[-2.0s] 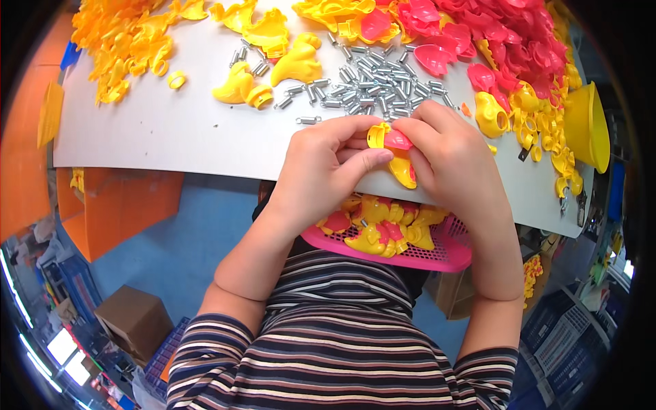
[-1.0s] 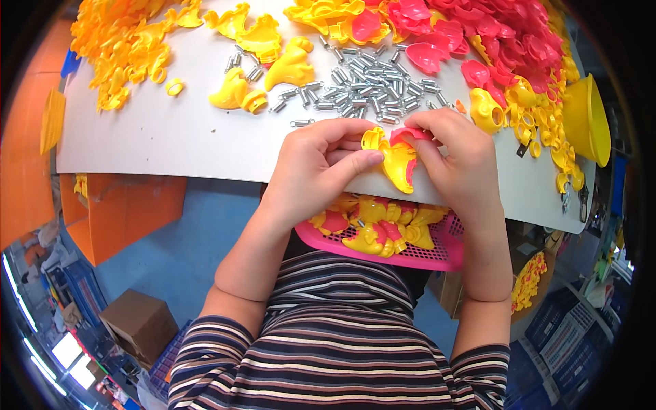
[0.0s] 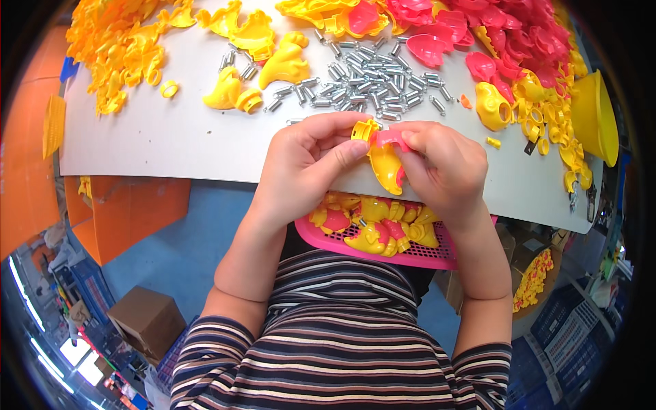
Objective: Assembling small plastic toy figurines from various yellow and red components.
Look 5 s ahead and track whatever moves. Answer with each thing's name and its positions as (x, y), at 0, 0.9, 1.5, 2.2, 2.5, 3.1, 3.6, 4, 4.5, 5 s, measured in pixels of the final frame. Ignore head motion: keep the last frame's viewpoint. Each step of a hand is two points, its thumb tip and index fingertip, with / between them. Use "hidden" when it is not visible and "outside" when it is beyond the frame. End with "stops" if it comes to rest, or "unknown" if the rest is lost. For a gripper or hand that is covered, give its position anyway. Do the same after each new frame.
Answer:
yellow toy body half with red spots and spring: (382, 161) (380, 162) (388, 179) (390, 173) (388, 174) (393, 174) (396, 217) (389, 214) (329, 176) (252, 134)
red plastic belly piece: (392, 138) (388, 140) (391, 152) (389, 142) (389, 144) (395, 143) (385, 194) (362, 204) (318, 198) (254, 159)
yellow toy body half: (285, 63) (285, 63) (285, 63) (285, 63) (285, 63) (285, 63) (285, 63) (285, 63) (285, 63) (301, 36)
left hand: (365, 146)/(368, 119) (364, 141)/(368, 122) (376, 153)/(373, 131) (376, 150)/(372, 128) (374, 146)/(372, 124) (378, 152)/(380, 121) (363, 220)/(401, 152) (370, 181)/(411, 180) (300, 178)/(320, 143) (232, 148)/(236, 113)
right hand: (400, 143)/(413, 142) (395, 145)/(413, 147) (415, 170)/(408, 150) (413, 157)/(405, 142) (417, 157)/(409, 142) (416, 159)/(411, 139) (415, 184)/(412, 174) (517, 93)/(516, 83) (320, 68)/(323, 41) (321, 42)/(319, 13)

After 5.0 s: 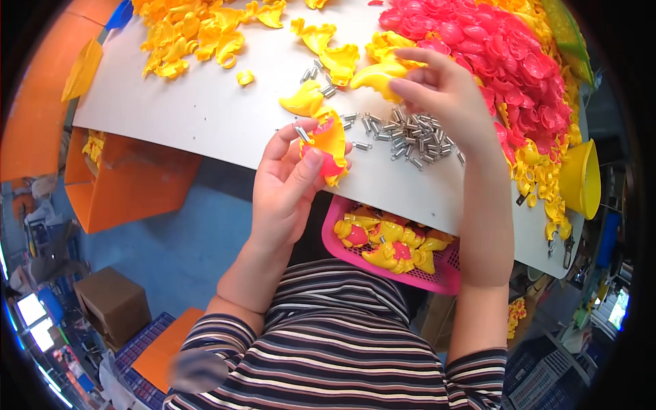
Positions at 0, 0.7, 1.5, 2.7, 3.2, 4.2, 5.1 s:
yellow toy body half with red spots and spring: (329, 143) (426, 161) (440, 190) (417, 185) (435, 182) (437, 199) (425, 170)
red plastic belly piece: (325, 164) (417, 187) (435, 216) hidden hidden (444, 202) (435, 181)
yellow toy body half: (379, 78) (453, 184) (457, 195) (431, 189) (445, 187) (460, 206) (415, 184)
left hand: (315, 149)/(314, 121) (415, 183)/(408, 134) (441, 233)/(451, 179) (427, 189)/(421, 159) (434, 200)/(431, 169) (444, 212)/(446, 162) (436, 214)/(435, 164)
right hand: (395, 89)/(394, 63) (439, 206)/(434, 161) (456, 226)/(436, 166) (413, 219)/(436, 167) (438, 207)/(440, 169) (470, 179)/(446, 176) (447, 209)/(451, 180)

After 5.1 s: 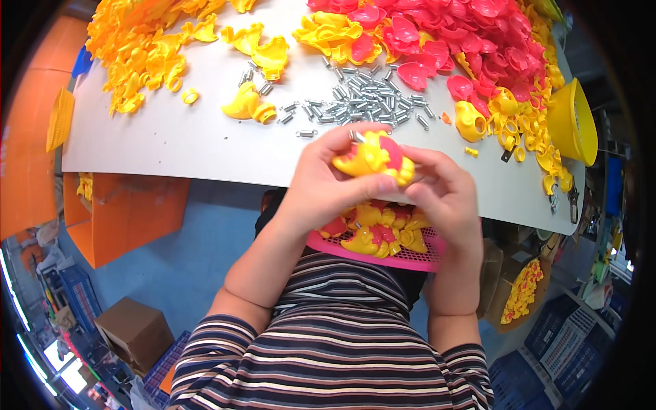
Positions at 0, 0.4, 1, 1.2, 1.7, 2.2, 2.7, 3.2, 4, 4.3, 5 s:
yellow toy body half with red spots and spring: (377, 143) (329, 126) (342, 147) (382, 151) (390, 151) (388, 146) (395, 162) (392, 162) (399, 169) (439, 183) (424, 195)
red plastic belly piece: (391, 153) (335, 131) (336, 156) (377, 154) (391, 155) (389, 148) (398, 163) (403, 168) hidden hidden hidden
yellow toy body half: (367, 161) (318, 145) (333, 170) (380, 173) (392, 175) (391, 169) (389, 180) (387, 177) (400, 182) (447, 190) (426, 208)
small yellow plastic ring: hidden hidden hidden (521, 156) (427, 173) (457, 165) (423, 182) (421, 190) (428, 187) (453, 212) hidden
left hand: (395, 188)/(388, 135) (343, 156)/(330, 125) (343, 171)/(332, 138) (382, 163)/(375, 143) (396, 161)/(399, 139) (393, 156)/(401, 134) (408, 183)/(408, 151) (405, 162)/(407, 164) (414, 165)/(416, 170) (403, 195)/(403, 160) (413, 220)/(420, 182)
right hand: (411, 180)/(411, 147) (417, 128)/(419, 122) (517, 155)/(524, 149) (516, 156)/(525, 147) (416, 191)/(426, 157) (438, 174)/(454, 139) (413, 194)/(424, 162) (409, 202)/(416, 174) (426, 196)/(430, 169) (459, 211)/(447, 195) (421, 235)/(438, 194)

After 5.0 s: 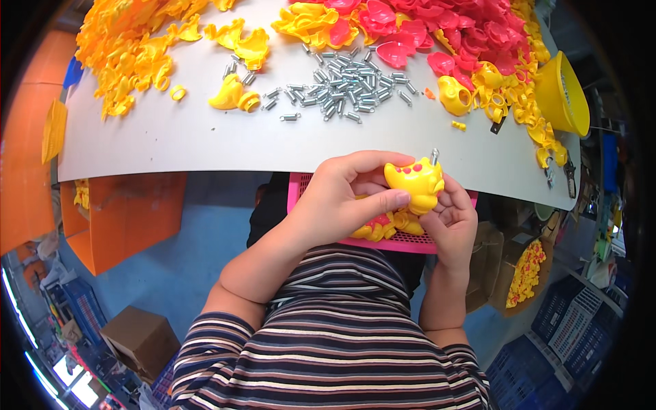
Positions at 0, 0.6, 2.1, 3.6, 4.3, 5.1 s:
yellow toy body half with red spots and spring: (414, 172) (402, 212) stops
yellow toy body half: (417, 186) (402, 218) stops
hollow yellow toy body half: hidden hidden (376, 119) (372, 137) (374, 138) (381, 158)
left hand: (404, 196)/(409, 158) (220, 49)/(221, 47) (373, 119)/(365, 106) (386, 142)/(382, 121) (390, 144)/(386, 124) (394, 175)/(395, 140)
right hand: (416, 215)/(430, 172) (414, 233)/(421, 209) (420, 159)/(417, 150) (413, 169)/(418, 164) (409, 169)/(411, 163) (408, 187)/(412, 181)

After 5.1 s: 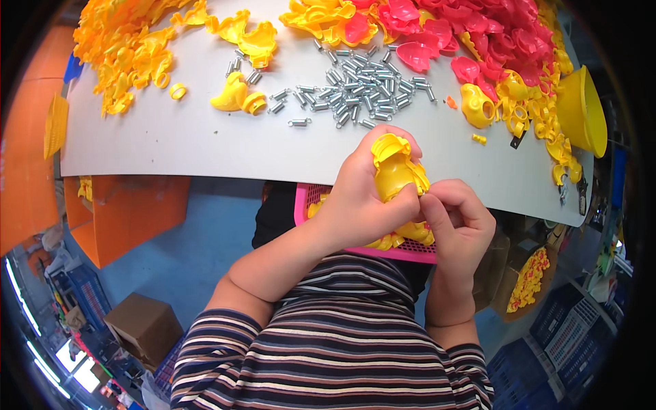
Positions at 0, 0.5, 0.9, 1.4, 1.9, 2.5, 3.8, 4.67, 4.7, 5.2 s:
hollow yellow toy body half: (397, 171) (399, 175) (390, 163) (385, 158) (388, 156) (391, 156) (388, 161) (385, 170) (385, 170) (378, 170)
small metal spring: hidden hidden (421, 161) (410, 144) (409, 139) (411, 141) hidden hidden hidden hidden
red plastic belly piece: (357, 29) (357, 29) (357, 29) (357, 29) (357, 29) (369, 36) (386, 140) (387, 148) stops
left hand: (409, 189)/(413, 153) (413, 200)/(421, 160) (387, 189)/(389, 147) (385, 179)/(378, 147) (385, 186)/(375, 165) (383, 182)/(382, 159) (379, 166)/(374, 126) (371, 163)/(373, 121) (370, 164)/(373, 122) (374, 158)/(372, 117)
right hand: (422, 203)/(427, 196) (426, 201)/(433, 197) (435, 147)/(430, 147) (436, 119)/(441, 112) (432, 93)/(434, 88) (379, 27)/(389, 23) (407, 145)/(402, 132) (410, 153)/(422, 153) (410, 153)/(422, 153) (400, 152)/(413, 152)

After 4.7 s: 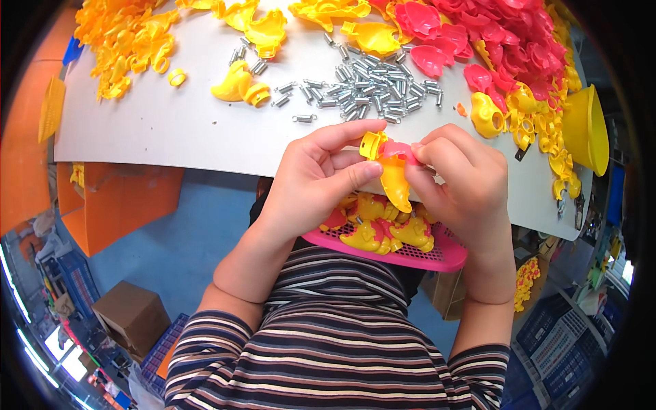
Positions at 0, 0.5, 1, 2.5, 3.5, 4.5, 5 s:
hollow yellow toy body half: (392, 174) (384, 174) (391, 174) (396, 163) stops
small metal spring: hidden hidden (413, 174) (416, 133) (410, 126) (415, 131) (419, 133)
red plastic belly piece: (398, 153) (394, 152) (400, 151) (395, 144) (390, 143) (392, 140) (396, 142)
red plastic belly piece: (427, 61) (427, 61) (427, 61) (429, 62) (449, 134) (442, 135) (444, 136)
left hand: (377, 167)/(382, 124) (381, 161)/(382, 118) (382, 149)/(391, 120) (381, 179)/(379, 143) (385, 182)/(375, 148) (377, 175)/(376, 141) (378, 176)/(377, 141)
right hand: (418, 159)/(431, 161) (407, 156)/(421, 157) (419, 169)/(409, 151) (436, 74)/(439, 58) (439, 145)/(459, 122) (456, 140)/(459, 138) (459, 142)/(461, 140)

